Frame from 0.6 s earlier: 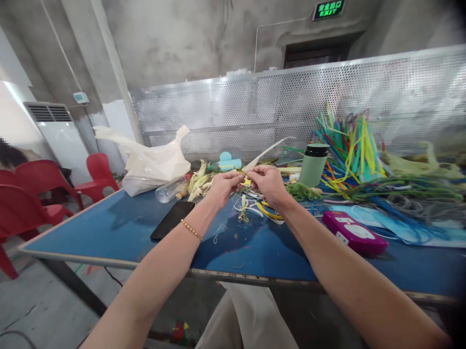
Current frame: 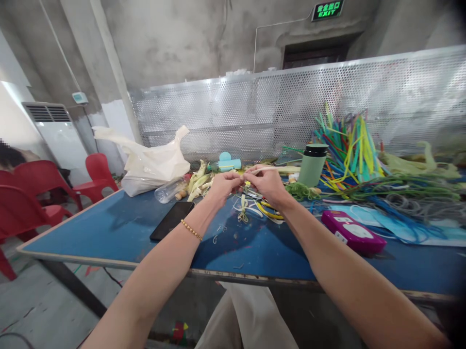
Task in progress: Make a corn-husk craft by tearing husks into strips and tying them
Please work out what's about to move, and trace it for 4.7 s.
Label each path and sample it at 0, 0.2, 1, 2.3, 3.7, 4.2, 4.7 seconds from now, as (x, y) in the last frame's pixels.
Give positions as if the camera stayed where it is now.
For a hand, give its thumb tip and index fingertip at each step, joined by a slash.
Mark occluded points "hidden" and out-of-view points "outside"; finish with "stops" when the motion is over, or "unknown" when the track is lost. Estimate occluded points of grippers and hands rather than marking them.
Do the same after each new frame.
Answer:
yellow-handled scissors: (267, 210) (267, 210) (269, 208) (280, 195) (257, 189) stops
pale corn husk piece: (248, 173) (245, 174) (237, 175) (243, 176) (228, 166) stops
left hand: (246, 179)/(244, 182) (245, 182)/(243, 186) (235, 184)/(233, 185) (241, 185)/(236, 184) (229, 175)/(226, 176) stops
right hand: (244, 174)/(245, 176) (245, 174)/(245, 177) (273, 205)/(271, 206) (270, 192)/(271, 189) (242, 194)/(248, 189) (241, 193)/(247, 189) (241, 190)/(248, 187)

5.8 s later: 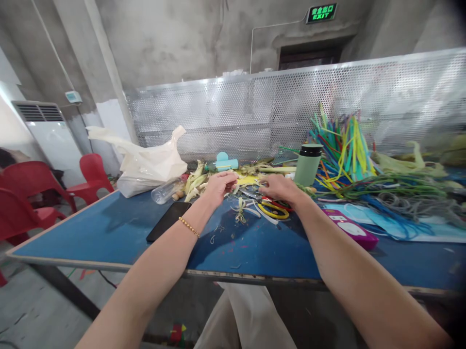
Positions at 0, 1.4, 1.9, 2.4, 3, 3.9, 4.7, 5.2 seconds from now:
pale corn husk piece: (234, 183) (250, 174) (249, 174) (242, 178) (246, 176) hidden hidden hidden
small knotted corn-husk figure: (240, 212) (240, 211) (243, 200) (240, 183) (240, 177) (245, 174) (243, 174) (246, 179)
left hand: (241, 177)/(237, 179) (243, 216)/(238, 213) (241, 202)/(239, 199) (243, 185)/(239, 182) (237, 179)/(235, 174) (229, 179)/(226, 173) (245, 180)/(244, 178) (248, 183)/(247, 181)
right hand: (258, 191)/(259, 188) (248, 175)/(251, 179) (246, 173)/(252, 178) (244, 179)/(246, 183) (246, 176)/(248, 178) (244, 178)/(247, 181) (248, 173)/(249, 177) (245, 176)/(247, 180)

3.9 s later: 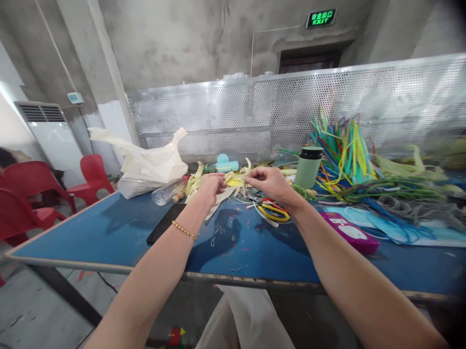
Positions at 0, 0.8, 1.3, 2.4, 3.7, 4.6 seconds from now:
left hand: (230, 180)/(227, 175) (245, 182)/(245, 180) (249, 185)/(247, 183) (251, 185)/(250, 188) (251, 187)/(250, 185) (252, 184)/(249, 190)

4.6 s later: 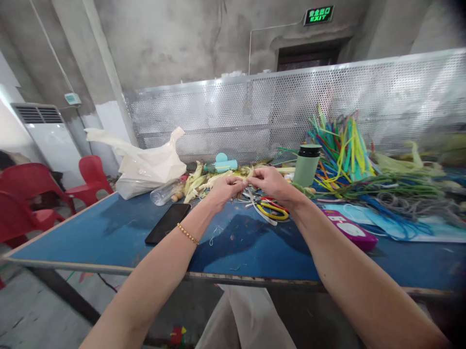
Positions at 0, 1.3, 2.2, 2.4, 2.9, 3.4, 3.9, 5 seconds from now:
small knotted corn-husk figure: (248, 178) (246, 178) (227, 175) (227, 178) (227, 175) (226, 169) (231, 172) (239, 177)
thin corn husk strip: hidden hidden (240, 197) (240, 198) (242, 191) (249, 175) (251, 170) (244, 178)
left hand: (251, 183)/(248, 189) (247, 183)/(243, 187) (229, 176)/(226, 180) (231, 179)/(228, 181) (228, 177)/(226, 178) (228, 173)/(226, 172) (232, 176)/(231, 178) (240, 182)/(240, 182)
right hand: (246, 180)/(251, 186) (243, 180)/(248, 184) (244, 188)/(244, 191) (245, 195)/(244, 197) (246, 193)/(246, 196) (249, 167)/(250, 169) (250, 166)/(251, 168) (246, 175)/(245, 177)

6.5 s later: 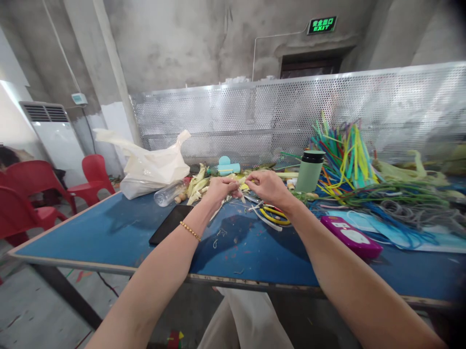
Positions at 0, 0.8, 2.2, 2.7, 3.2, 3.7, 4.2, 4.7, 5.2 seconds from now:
thin corn husk strip: (246, 182) (248, 193) (242, 182) (241, 181) (249, 180) (248, 176) (251, 174) stops
left hand: (243, 185)/(242, 187) (252, 196)/(248, 199) (239, 176)/(236, 178) (237, 184)/(241, 188) (253, 183)/(250, 186) (242, 178)/(240, 179) (248, 179)/(248, 173) stops

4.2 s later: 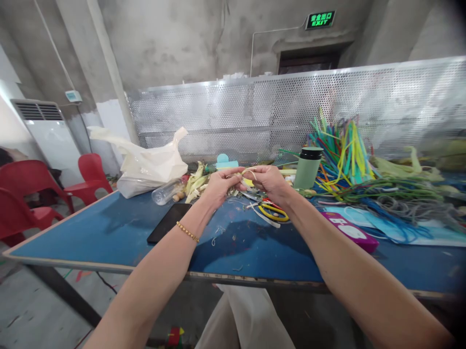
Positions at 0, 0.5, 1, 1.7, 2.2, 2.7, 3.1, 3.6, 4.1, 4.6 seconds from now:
small knotted corn-husk figure: (239, 179) (240, 181) (241, 180) (239, 178) (239, 182) (237, 182) (238, 183) (244, 188) (245, 185) (243, 182)
thin corn husk strip: (249, 172) (250, 173) (251, 172) (243, 167) (242, 173) (239, 177) (240, 178) (245, 178) (252, 175) (252, 174)
left hand: (247, 176)/(246, 170) (248, 177)/(248, 173) (248, 175)/(246, 173) (242, 173)/(241, 172) (241, 175)/(241, 176) (240, 179)/(240, 180) (239, 180)/(241, 181) (246, 191)/(246, 194) (248, 182)/(244, 181) (248, 181)/(248, 175)
right hand: (241, 174)/(243, 177) (241, 177)/(250, 179) (242, 176)/(251, 180) (242, 178)/(245, 181) (242, 182)/(244, 187) (244, 184)/(239, 185) (243, 183)/(240, 185) (245, 179)/(244, 182) (242, 180)/(247, 180) (243, 178)/(249, 182)

